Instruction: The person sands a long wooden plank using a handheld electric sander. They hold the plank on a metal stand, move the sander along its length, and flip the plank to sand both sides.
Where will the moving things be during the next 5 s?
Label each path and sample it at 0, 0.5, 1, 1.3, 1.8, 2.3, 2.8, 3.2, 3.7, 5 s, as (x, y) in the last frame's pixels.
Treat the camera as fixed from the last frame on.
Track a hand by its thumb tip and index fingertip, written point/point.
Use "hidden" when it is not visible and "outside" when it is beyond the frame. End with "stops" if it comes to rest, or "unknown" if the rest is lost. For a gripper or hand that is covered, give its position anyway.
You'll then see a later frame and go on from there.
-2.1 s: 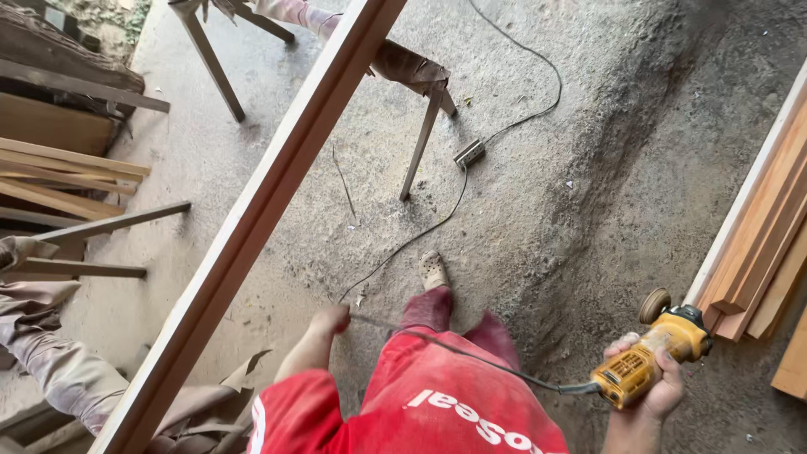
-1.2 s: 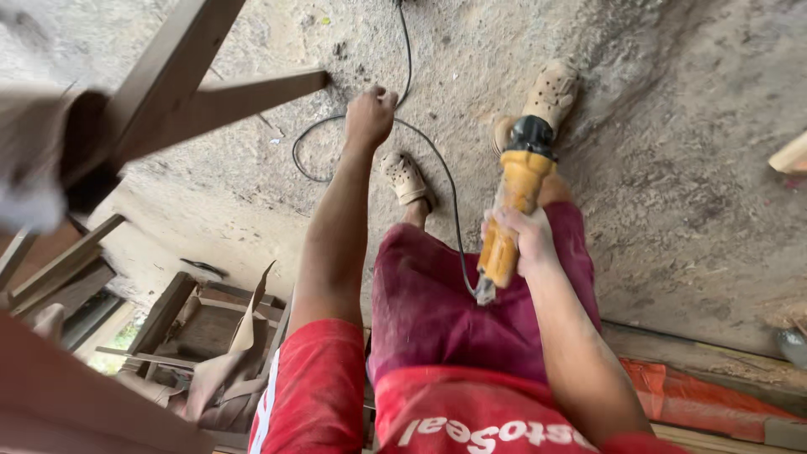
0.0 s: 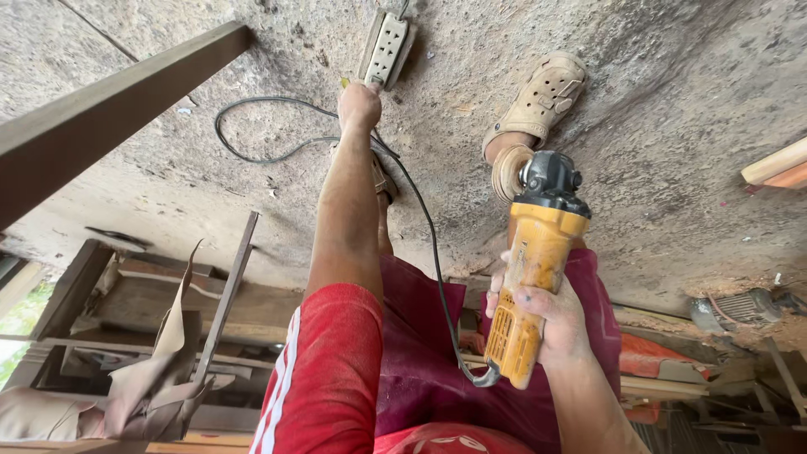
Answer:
yellow electric sander with cord: (536, 262) (460, 331) outside outside outside outside outside outside outside outside
beige power strip: (386, 50) (392, 70) stops
left hand: (376, 86)/(370, 107) (388, 421)/(394, 380) outside outside outside outside outside outside outside outside
right hand: (525, 296)/(506, 254) (449, 337)/(437, 324) outside outside outside outside outside outside outside outside

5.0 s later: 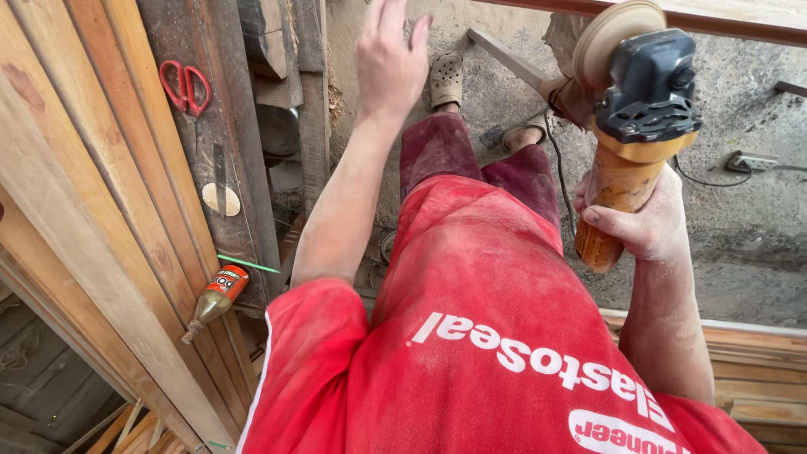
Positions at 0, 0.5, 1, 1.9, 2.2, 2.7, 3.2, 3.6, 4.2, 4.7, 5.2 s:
yellow electric sander with cord: (630, 145) (619, 166) (614, 163) (496, 120) (483, 110) (543, 115) (542, 117) (538, 114) (429, 91) (578, 127) (689, 159)
long wooden plank: (719, 18) (725, 40) (740, 47) outside stops
left hand: (430, 19)/outside (447, 12)/(425, 1) (462, 13)/(459, 32) (487, 162)/(504, 153) (476, 149)/(493, 144) (525, 152)/(539, 150) (527, 153)/(539, 153) (523, 152)/(536, 149) (421, 127)/(447, 119) (556, 159)/(567, 162) (659, 176)/(636, 189)
right hand: (590, 217)/(597, 179) (580, 225)/(592, 178) (576, 220)/(590, 173) (487, 174)/(496, 127) (478, 163)/(489, 121) (518, 165)/(523, 118) (522, 168)/(530, 125) (517, 166)/(521, 119) (425, 146)/(439, 107) (556, 173)/(565, 130) (653, 190)/(667, 153)

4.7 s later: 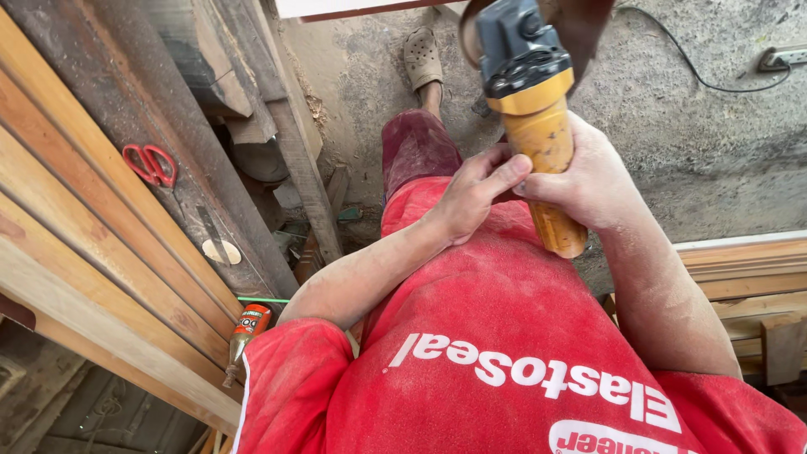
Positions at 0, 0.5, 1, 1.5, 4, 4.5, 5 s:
yellow electric sander with cord: (535, 120) (671, 123) (514, 116) (771, 104) (674, 133) (664, 127) outside
long wooden plank: (359, 8) (359, 8) (359, 8) (359, 8) hidden hidden (248, 7)
left hand: (519, 158)/(537, 152) (639, 149)/(624, 159) (511, 154)/(529, 139) (739, 130)/(726, 145) unknown
right hand: (516, 181)/(519, 128) (632, 171)/(643, 123) (517, 181)/(523, 129) (755, 162)/(756, 107) (661, 182)/(672, 129) (654, 178)/(667, 126) (806, 169)/outside

